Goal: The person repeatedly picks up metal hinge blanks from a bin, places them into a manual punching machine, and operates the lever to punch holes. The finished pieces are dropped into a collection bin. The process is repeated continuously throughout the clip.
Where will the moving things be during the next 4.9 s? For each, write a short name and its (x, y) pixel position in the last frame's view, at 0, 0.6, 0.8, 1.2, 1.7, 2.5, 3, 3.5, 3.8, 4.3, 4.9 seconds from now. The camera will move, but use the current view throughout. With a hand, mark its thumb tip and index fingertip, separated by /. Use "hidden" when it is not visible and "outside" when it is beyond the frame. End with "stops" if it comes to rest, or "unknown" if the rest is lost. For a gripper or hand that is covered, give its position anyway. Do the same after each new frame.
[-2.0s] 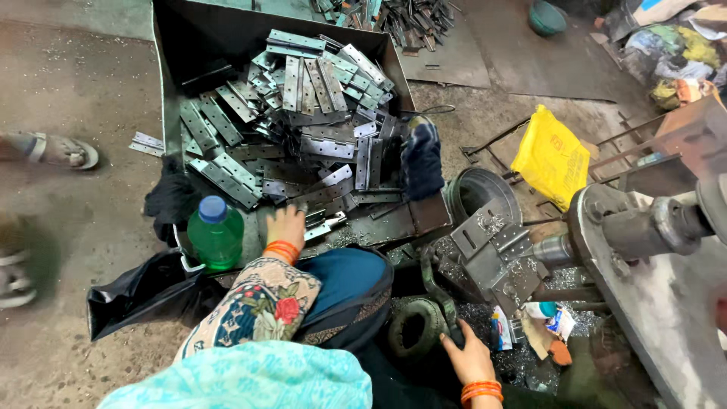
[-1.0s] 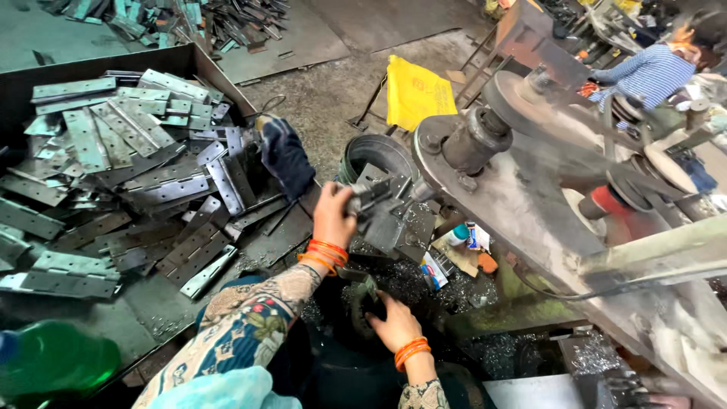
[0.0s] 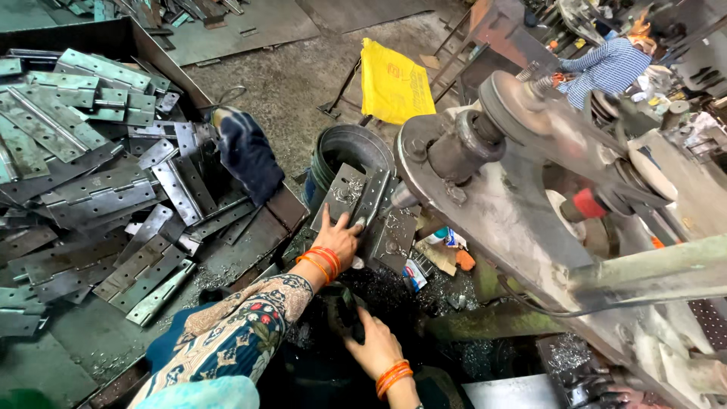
dark metal machine lever: (349, 306) (349, 301) (337, 324) (348, 304) (342, 316) (345, 306) (346, 310) (355, 314) (355, 314) (350, 302) (353, 309)
steel hinge: (371, 206) (372, 195) (365, 210) (367, 206) (370, 207) (369, 203) (360, 242) (367, 232) (374, 243) (364, 235) (366, 233)
left hand: (348, 253)/(350, 246) (356, 246)/(352, 241) (356, 243)/(354, 238) (357, 236)/(356, 231) (361, 240)/(357, 228) (358, 237)/(354, 228) (347, 273)/(345, 263) (368, 248)/(362, 235) (344, 233)/(347, 214) (347, 262)/(349, 249) (350, 261)/(350, 248)
right hand: (347, 342)/(362, 310) (349, 337)/(365, 307) (330, 360)/(352, 323) (348, 339)/(364, 308) (336, 345)/(357, 315) (346, 343)/(361, 310) (345, 338)/(359, 305) (397, 281)/(409, 268) (387, 276)/(394, 261) (360, 323)/(375, 288) (351, 343)/(368, 310)

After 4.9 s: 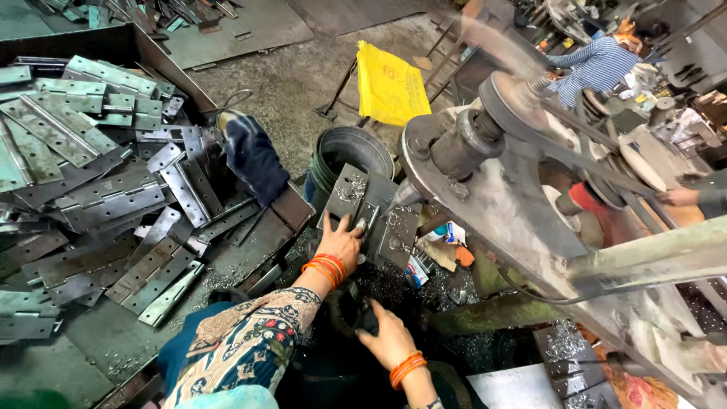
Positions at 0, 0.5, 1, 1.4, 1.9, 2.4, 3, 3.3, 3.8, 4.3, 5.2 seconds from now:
dark metal machine lever: (360, 301) (348, 314) (351, 316) (358, 299) (349, 314) (352, 313) (354, 289) (349, 288) (345, 288) (353, 291) (341, 320)
steel hinge: (369, 226) (369, 219) (371, 210) (374, 200) (376, 202) (380, 188) hidden hidden hidden hidden hidden
tarnished steel hinge: (150, 274) (150, 274) (150, 274) (150, 274) (150, 274) (150, 274) (150, 274) (148, 278) (156, 244) (370, 210) (369, 204)
left hand: (355, 254)/(354, 242) (355, 254)/(357, 239) (361, 238)/(359, 230) (364, 231)/(361, 226) (369, 237)/(364, 231) (371, 221)/(367, 210) (269, 240)/(262, 219) (166, 283)/(156, 262) (168, 269)/(140, 255) (353, 262)/(351, 242) (358, 258)/(366, 243)
right hand: (359, 334)/(374, 301) (341, 355)/(360, 321) (346, 349)/(365, 315) (356, 334)/(370, 302) (342, 353)/(361, 320) (348, 342)/(365, 311) (365, 316)/(375, 290) (362, 316)/(372, 288) (355, 317)/(367, 289) (353, 321)/(364, 292) (334, 353)/(352, 321)

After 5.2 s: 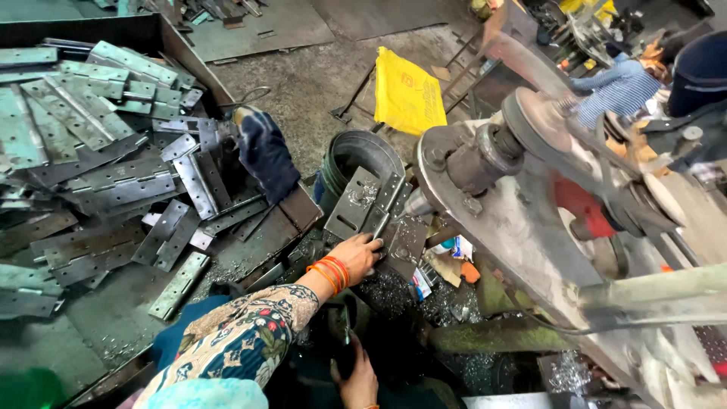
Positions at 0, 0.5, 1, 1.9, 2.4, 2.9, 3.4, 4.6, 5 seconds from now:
dark metal machine lever: (345, 326) (358, 310) (362, 300) (356, 318) (366, 307) (360, 322) (364, 302) (372, 307) (370, 309)
tarnished steel hinge: (386, 212) (389, 193) (381, 211) (388, 203) (394, 204) (393, 204) (374, 237) (380, 239) (382, 226)
left hand: (369, 265)/(379, 252) (376, 241)/(373, 232) (377, 244)/(371, 233) (384, 230)/(382, 223) (383, 235)/(380, 224) (384, 230)/(382, 218) (372, 274)/(365, 263) (374, 254)/(372, 235) (370, 259)/(368, 247)
right hand: (334, 359)/(356, 328) (352, 343)/(371, 313) (359, 333)/(375, 305) (348, 351)/(367, 318) (366, 335)/(379, 307) (352, 351)/(371, 318) (364, 329)/(375, 301) (388, 281)/(392, 261) (364, 340)/(385, 305)

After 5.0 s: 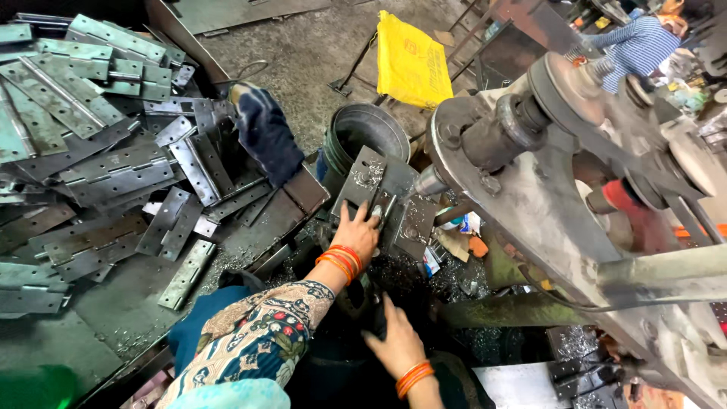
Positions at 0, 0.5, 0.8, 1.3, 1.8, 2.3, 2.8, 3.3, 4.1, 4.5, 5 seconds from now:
dark metal machine lever: (374, 298) (366, 299) (361, 308) (367, 291) (368, 298) (360, 309) (367, 301) (363, 290) (359, 279) (356, 279) (361, 287)
tarnished steel hinge: (386, 215) (386, 212) (385, 205) (387, 199) (394, 196) (400, 194) (399, 183) hidden hidden hidden hidden
shiny steel hinge: (187, 274) (187, 274) (187, 274) (187, 274) (187, 274) (187, 274) (187, 274) (187, 274) (194, 255) (175, 219) (375, 233)
left hand: (373, 247)/(371, 234) (372, 240)/(369, 233) (373, 232)/(371, 226) (375, 231)/(374, 224) (379, 224)/(377, 219) (385, 226)/(381, 220) (388, 217)/(386, 206) (338, 215)/(337, 195) (199, 270)/(200, 252) (226, 210)/(205, 187) (361, 251)/(363, 237)
right hand: (369, 330)/(389, 294) (361, 340)/(380, 303) (351, 342)/(373, 306) (364, 331)/(382, 296) (361, 332)/(380, 299) (345, 345)/(366, 313) (361, 336)/(377, 303) (363, 326)/(380, 295) (366, 315)/(379, 286) (357, 313)/(369, 284) (363, 318)/(374, 287)

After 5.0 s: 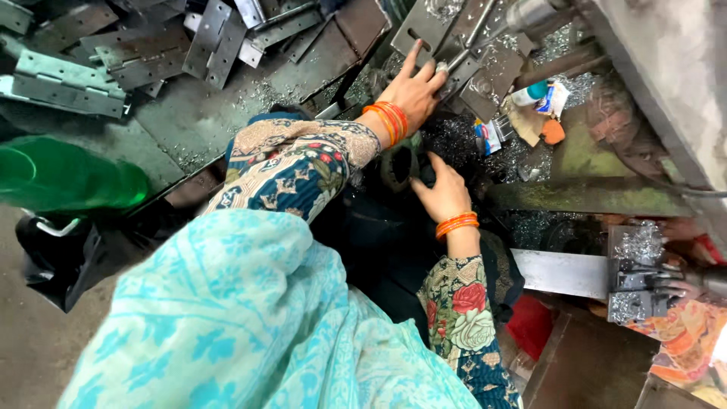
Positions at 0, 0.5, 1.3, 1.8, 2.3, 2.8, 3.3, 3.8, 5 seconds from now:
dark metal machine lever: (417, 150) (420, 154) (417, 165) (409, 174) (419, 164) (422, 157) (407, 171) (405, 174) (414, 167)
shiny steel hinge: (454, 70) (475, 29) (485, 25) (488, 19) (482, 19) (474, 41) (473, 38) (479, 34) (492, 14)
left hand: (425, 109)/(429, 94) (443, 112)/(436, 104) (450, 100)/(451, 92) (444, 99)/(455, 87) (452, 86)/(446, 76) (450, 87)/(445, 77) (448, 89)/(446, 79) (452, 78)/(451, 73) (460, 68)/(458, 54)
right hand: (413, 182)/(430, 153) (418, 181)/(435, 154) (408, 192)/(432, 165) (394, 199)/(421, 174) (410, 191)/(432, 166) (415, 186)/(436, 161) (396, 198)/(420, 172) (395, 203)/(419, 180) (400, 197)/(423, 169)

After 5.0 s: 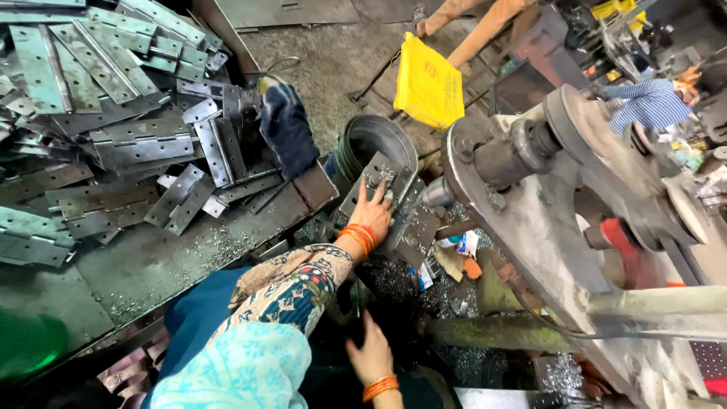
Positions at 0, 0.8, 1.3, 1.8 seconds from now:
shiny steel hinge: (403, 193) (380, 229) (420, 239) (382, 232)
left hand: (387, 220)/(385, 209) (376, 249)/(377, 239) (387, 222)/(384, 205) (368, 258)/(365, 240)
right hand: (346, 335)/(365, 304) (359, 316)/(374, 292) (429, 266)/(439, 256) (374, 277)/(381, 262)

